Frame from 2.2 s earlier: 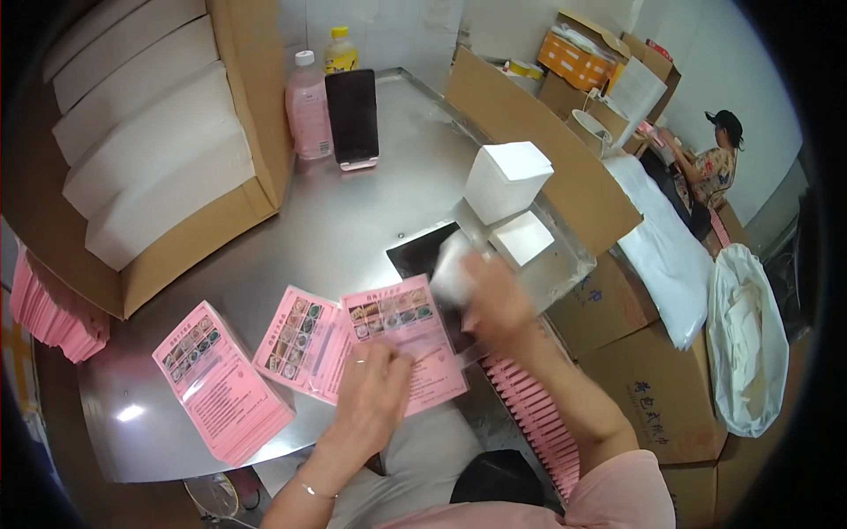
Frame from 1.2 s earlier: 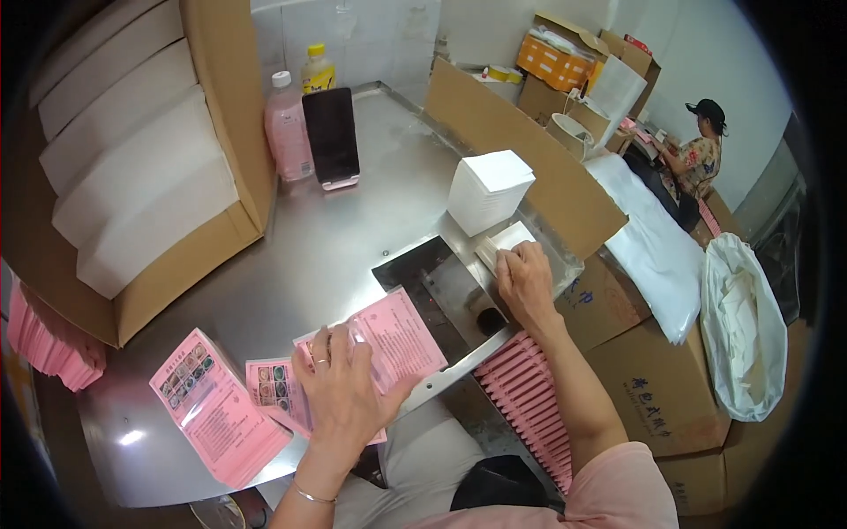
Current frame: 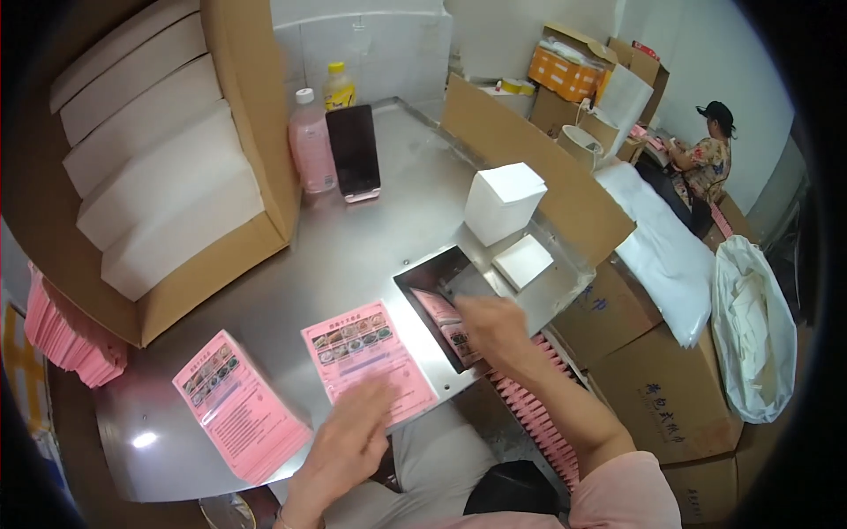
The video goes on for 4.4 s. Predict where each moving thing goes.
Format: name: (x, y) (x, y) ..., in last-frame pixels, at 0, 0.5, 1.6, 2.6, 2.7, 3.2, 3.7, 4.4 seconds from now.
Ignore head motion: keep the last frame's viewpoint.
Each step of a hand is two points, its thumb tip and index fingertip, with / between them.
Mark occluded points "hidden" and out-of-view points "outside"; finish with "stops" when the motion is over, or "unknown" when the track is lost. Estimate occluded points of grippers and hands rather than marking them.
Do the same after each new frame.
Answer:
pink printed wrapper: (447, 324) (486, 310) hidden hidden hidden hidden hidden hidden
pink printed wrapper: (368, 364) (378, 365) (375, 354) (404, 369) (387, 355) (367, 314) (466, 311) (466, 311)
pink printed wrapper: hidden hidden hidden hidden hidden (334, 329) (372, 346) (381, 357)
tall stack of white tissues: (503, 202) (503, 202) (499, 218) (518, 242) stops
small bunch of folded white tissues: hidden hidden hidden (475, 249) (396, 384) hidden hidden hidden
left hand: (380, 427)/(393, 394) (369, 398)/(371, 389) (397, 391)/(370, 357) (401, 405)/(389, 371) (391, 411)/(376, 363) (395, 381)/(364, 333) (370, 389)/(337, 344) (377, 376)/(377, 372)
right hand: (473, 314)/(473, 306) (518, 275)/(518, 260) (491, 229)/(495, 192) (493, 288)/(481, 260) (434, 382)/(412, 365) (373, 334)/(368, 312) (496, 277)/(496, 255) (522, 229)/(523, 220)

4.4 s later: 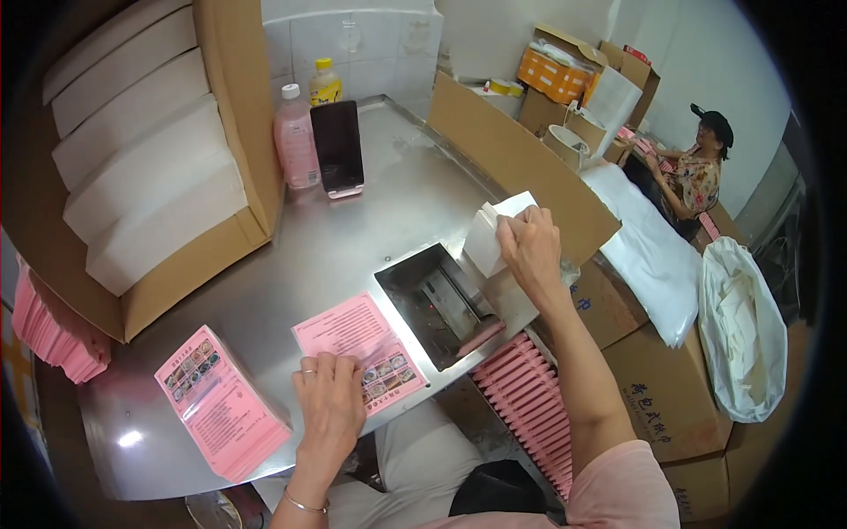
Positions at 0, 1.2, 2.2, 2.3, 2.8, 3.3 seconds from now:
pink printed wrapper: (360, 354) (363, 339) (419, 308) (411, 314) (466, 309) hidden
pink printed wrapper: (218, 402) (218, 402) (218, 402) (218, 402) (221, 396) (317, 361)
small bunch of folded white tissues: (508, 213) (360, 346) hidden hidden hidden hidden
left hand: (355, 374)/(356, 369) (386, 379)/(359, 343) (417, 524)/(421, 481) outside (211, 414)/(202, 405) (326, 387)/(326, 384)
right hand: (502, 229)/(503, 221) (496, 235)/(500, 225) (432, 319)/(431, 315) (428, 320)/(423, 313) (496, 244)/(503, 228) (504, 234)/(505, 234)

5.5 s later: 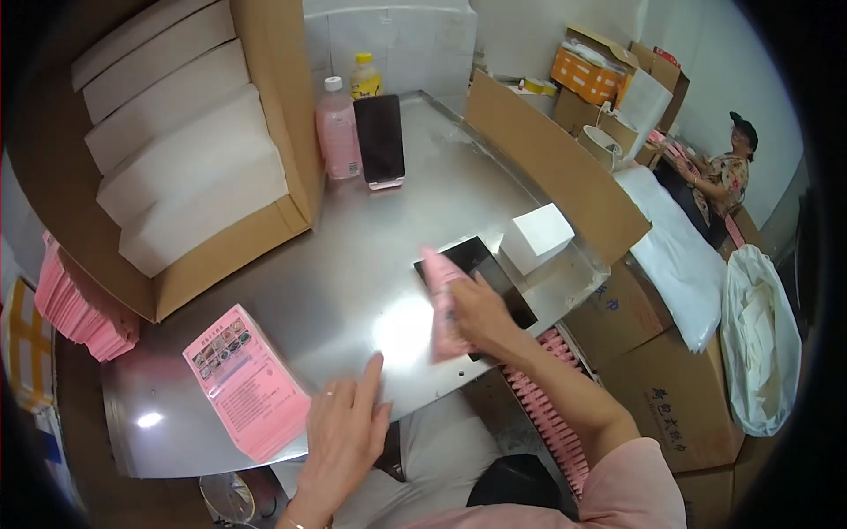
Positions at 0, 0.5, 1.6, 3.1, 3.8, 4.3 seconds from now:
pink printed wrapper: (446, 304) (492, 295) hidden hidden hidden hidden
pink printed wrapper: (246, 381) (245, 384) (397, 338) (453, 289) (498, 315) hidden
pink printed wrapper: hidden hidden (243, 385) (243, 385) (250, 384) (418, 354)
small bunch of folded white tissues: hidden (529, 222) (379, 359) hidden hidden hidden
left hand: (386, 400)/(381, 352) (239, 410)/(237, 395) (413, 383)/(388, 330) (366, 416)/(356, 373) (252, 400)/(237, 372) (396, 387)/(398, 363)
right hand: (441, 307)/(445, 301) (523, 238)/(527, 232) (418, 361)/(403, 341) (461, 304)/(460, 299) (519, 249)/(523, 244) (522, 263)/(517, 240)

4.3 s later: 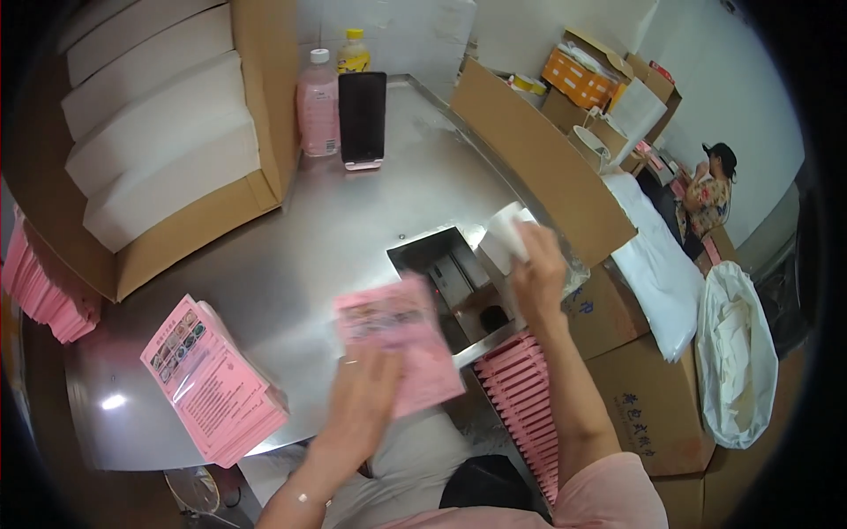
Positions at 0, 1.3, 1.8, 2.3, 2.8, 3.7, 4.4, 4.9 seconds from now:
pink printed wrapper: (397, 346) (374, 326) (382, 311) (469, 286) (469, 286) hidden hidden hidden
pink printed wrapper: (208, 380) (208, 380) (208, 380) (194, 368) (193, 360) (354, 318) (351, 318) (361, 328)
small bunch of folded white tissues: hidden hidden hidden (517, 233) (510, 240) (370, 320) (344, 322) hidden
left hand: (372, 379)/(376, 355) (390, 361)/(364, 331) (398, 380)/(394, 321) (264, 392)/(233, 353) (191, 366)/(189, 351) (371, 372)/(347, 336) (378, 365)/(353, 320) (388, 366)/(345, 331)
right hand: (509, 258)/(507, 234) (513, 252)/(514, 237) (394, 331)/(385, 308) (487, 266)/(489, 256) (521, 248)/(517, 232) (387, 333)/(367, 305) (469, 281)/(473, 255) (510, 251)/(512, 251)

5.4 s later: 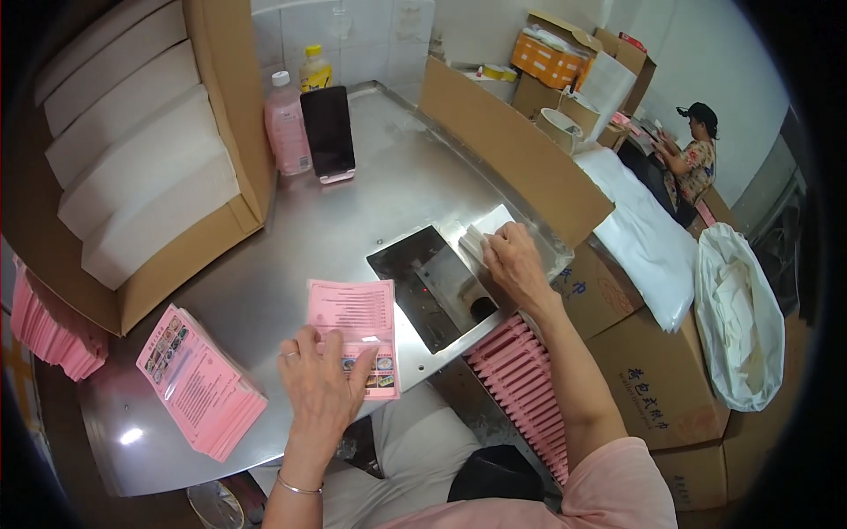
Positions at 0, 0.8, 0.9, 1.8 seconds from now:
pink printed wrapper: (352, 337) (403, 301) (410, 291) hidden
pink printed wrapper: (199, 381) (199, 381) (199, 381) (384, 346)
left hand: (359, 354)/(338, 340) (357, 407)/(352, 363) (346, 417)/(347, 388) (386, 396)/(377, 359)
right hand: (488, 250)/(487, 242) (404, 306)/(399, 294) (425, 304)/(422, 299) (437, 317)/(423, 296)

